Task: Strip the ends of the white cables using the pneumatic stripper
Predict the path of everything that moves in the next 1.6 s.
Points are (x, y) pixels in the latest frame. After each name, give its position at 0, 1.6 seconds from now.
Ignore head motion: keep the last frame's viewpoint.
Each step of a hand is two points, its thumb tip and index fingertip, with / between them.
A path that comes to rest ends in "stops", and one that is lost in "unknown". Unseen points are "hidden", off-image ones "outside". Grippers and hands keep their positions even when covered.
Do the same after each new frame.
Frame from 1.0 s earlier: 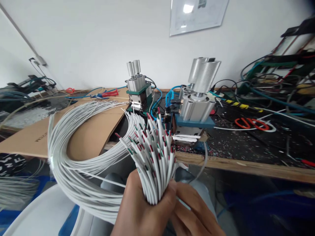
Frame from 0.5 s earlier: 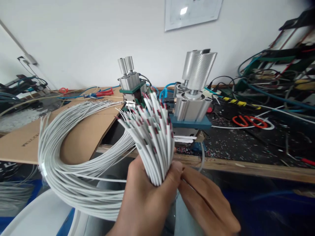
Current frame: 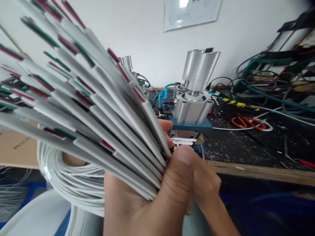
bundle of white cables: (113, 134) (113, 143)
left hand: (181, 149)/(166, 121) (146, 127)/(168, 139)

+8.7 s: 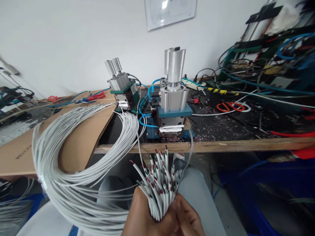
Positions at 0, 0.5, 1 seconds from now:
bundle of white cables: (158, 195) (152, 165) (108, 119)
single white cable: hidden (164, 206) (165, 154)
left hand: (169, 199)/(163, 186) (173, 170)/(169, 177) (146, 121)/(150, 123)

